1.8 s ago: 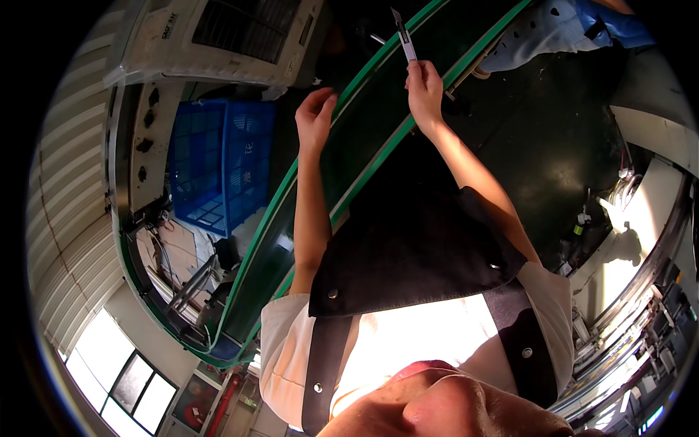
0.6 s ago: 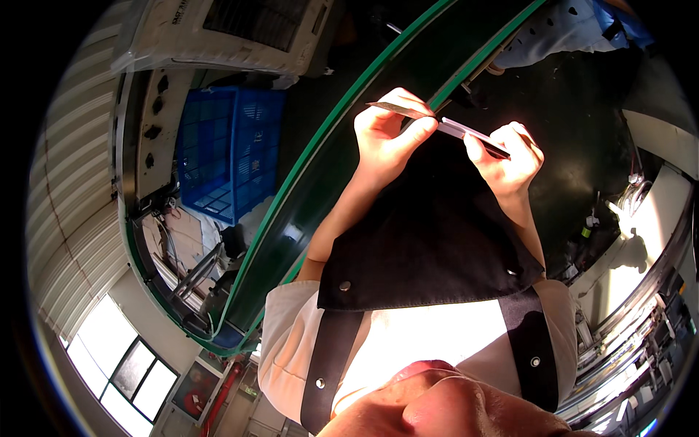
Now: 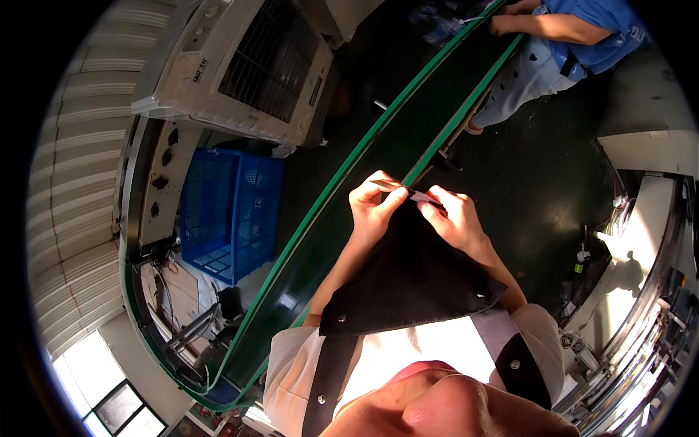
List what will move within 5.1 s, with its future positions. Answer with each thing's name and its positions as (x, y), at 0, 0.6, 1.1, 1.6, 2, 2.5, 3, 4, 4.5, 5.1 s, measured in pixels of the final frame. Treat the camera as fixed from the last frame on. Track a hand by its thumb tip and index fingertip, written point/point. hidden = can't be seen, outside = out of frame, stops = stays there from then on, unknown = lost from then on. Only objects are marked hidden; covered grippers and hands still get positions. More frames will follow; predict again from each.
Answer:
lilac utility knife: (418, 197) (456, 220) (495, 214) (518, 249) (487, 190) (496, 182) (511, 182) (513, 177) (509, 173) (368, 190)
left hand: (406, 192)/(402, 192) (344, 175)/(350, 177) (364, 176)/(366, 200) (367, 191)/(371, 205) (398, 203)/(395, 205) (405, 218)/(406, 205) (406, 218)/(407, 206) (407, 217)/(408, 206) (409, 219)/(410, 207) (372, 185)/(391, 194)
right hand: (421, 205)/(428, 203) (454, 218)/(467, 230) (491, 212)/(507, 227) (509, 246)/(520, 253) (488, 197)/(485, 196) (495, 187)/(501, 177) (513, 186)/(518, 177) (511, 186)/(511, 175) (508, 182)/(497, 181) (432, 231)/(430, 226)

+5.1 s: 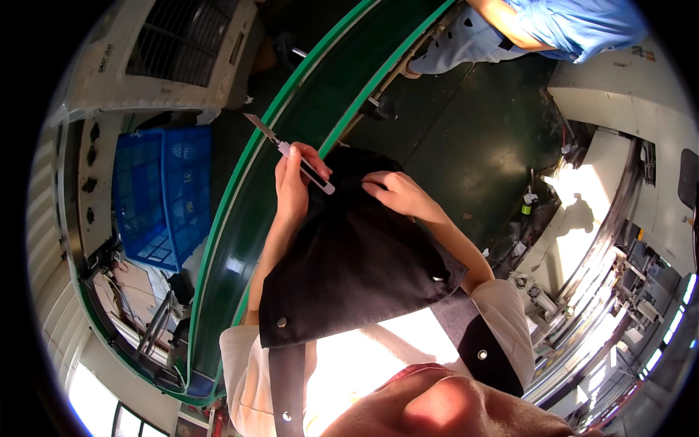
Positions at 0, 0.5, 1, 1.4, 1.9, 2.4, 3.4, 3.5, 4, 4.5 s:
lilac utility knife: (288, 152) (308, 153) (334, 157) (325, 158) (346, 160) (346, 163) (351, 167) (354, 168) (370, 171) hidden
lilac utility knife: hidden hidden (400, 157) (405, 140) (426, 136) (424, 133) (406, 152) (424, 142) (427, 161) (438, 170)
left hand: (292, 145)/(315, 153) (302, 153)/(330, 146) (329, 160)/(358, 155) (322, 159)/(345, 152) (345, 162)/(364, 160) (345, 166)/(361, 161) (352, 175)/(362, 153) (355, 175)/(365, 153) (371, 178)/(382, 162) unknown
right hand: (366, 188)/(365, 182) (342, 167)/(335, 156) (411, 164)/(399, 154) (419, 155)/(405, 134) (437, 143)/(423, 145) (426, 143)/(424, 148) (411, 156)/(413, 143) (424, 147)/(429, 132) (432, 164)/(434, 151) (441, 171)/(444, 160)

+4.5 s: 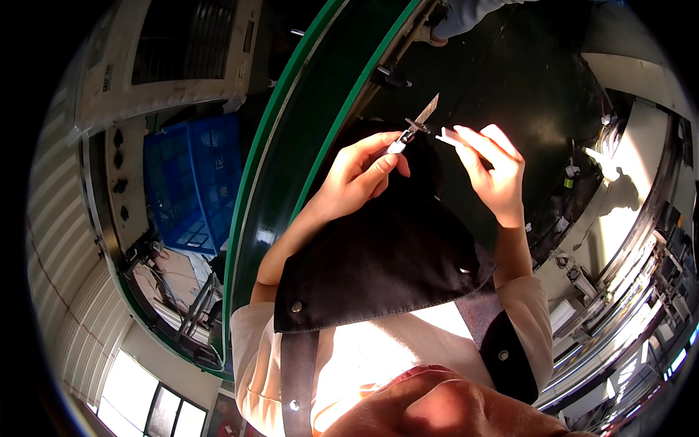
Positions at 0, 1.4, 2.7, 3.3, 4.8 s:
lilac utility knife: hidden (393, 155) (407, 163) (398, 160) (412, 174)
lilac utility knife: (459, 140) (469, 146) (479, 167) (484, 165) (508, 172)
right hand: (462, 141)/(464, 128) (475, 146)/(474, 133) (479, 172)/(485, 161) (483, 172)/(493, 163) (503, 177)/(509, 166)

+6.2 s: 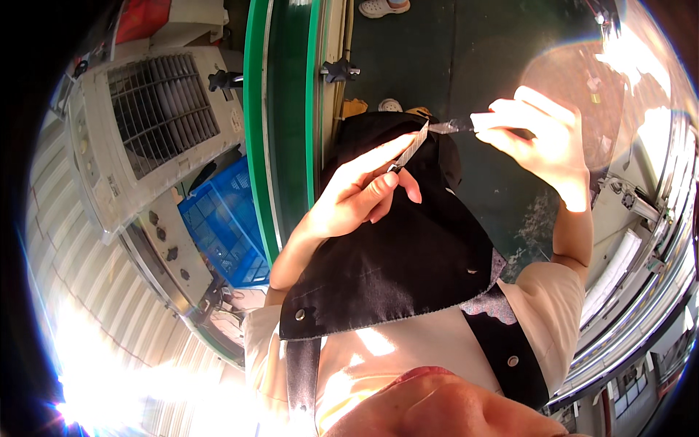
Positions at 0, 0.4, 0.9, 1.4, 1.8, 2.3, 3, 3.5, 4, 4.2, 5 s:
lilac utility knife: (491, 121) (494, 117) (506, 100) (496, 97) (488, 118) (485, 118) (491, 119) stops
right hand: (492, 130)/(490, 118) (494, 123)/(493, 111) (496, 118)/(498, 102) (492, 114)/(493, 99) (484, 126)/(486, 113) (485, 127)/(483, 109) (485, 130)/(484, 116) (489, 128)/(488, 113) (490, 122)/(496, 107) (485, 118)/(502, 111) (482, 125)/(512, 130)

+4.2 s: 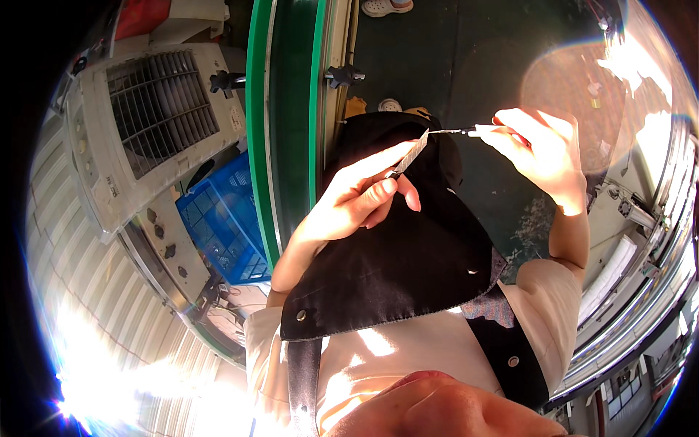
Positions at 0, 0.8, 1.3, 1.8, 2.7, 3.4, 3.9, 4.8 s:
lilac utility knife: (389, 183) (387, 184) (389, 184) (390, 185) (385, 176) (358, 137) (359, 145) (356, 129)
lilac utility knife: (494, 130) (495, 134) (492, 139) (492, 140) (481, 109) hidden hidden hidden
right hand: (487, 131)/(504, 125) (484, 139)/(514, 144) (484, 139)/(516, 146) (485, 140)/(515, 143) (515, 112)/(529, 88) (366, 114)/(364, 97) (373, 83)/(372, 85) (403, 130)/(391, 128)

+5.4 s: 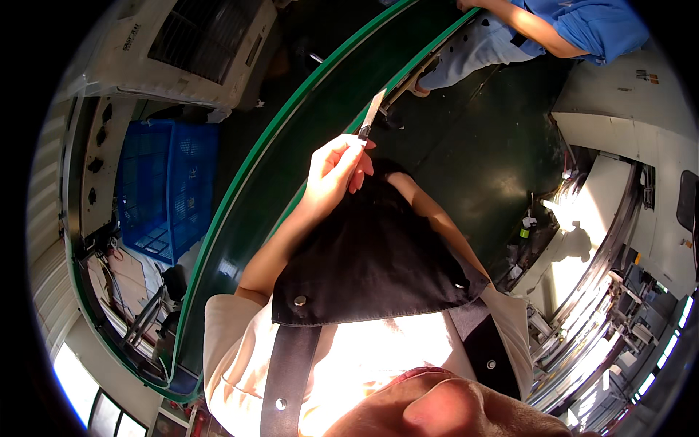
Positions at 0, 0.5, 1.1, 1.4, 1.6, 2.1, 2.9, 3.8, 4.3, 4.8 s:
lilac utility knife: (359, 144) (334, 138) (327, 146) (324, 144) (328, 137) (333, 129) (341, 137) (308, 145) (328, 142) (329, 147)
left hand: (360, 143)/(373, 148) (331, 137)/(347, 139) (324, 144)/(340, 144) (322, 141)/(338, 140) (326, 133)/(341, 135) (334, 128)/(344, 129) (340, 130)/(349, 131) (301, 118)/(311, 109) (320, 129)/(333, 124) (323, 133)/(336, 130)
right hand: (362, 183)/(364, 180) (346, 206)/(338, 199) (338, 201)/(335, 203) (337, 189)/(337, 190) (332, 183)/(334, 183) (324, 181)/(330, 179) (335, 188)/(331, 179) (330, 186)/(336, 178) (331, 189)/(337, 185) (333, 189)/(335, 186)

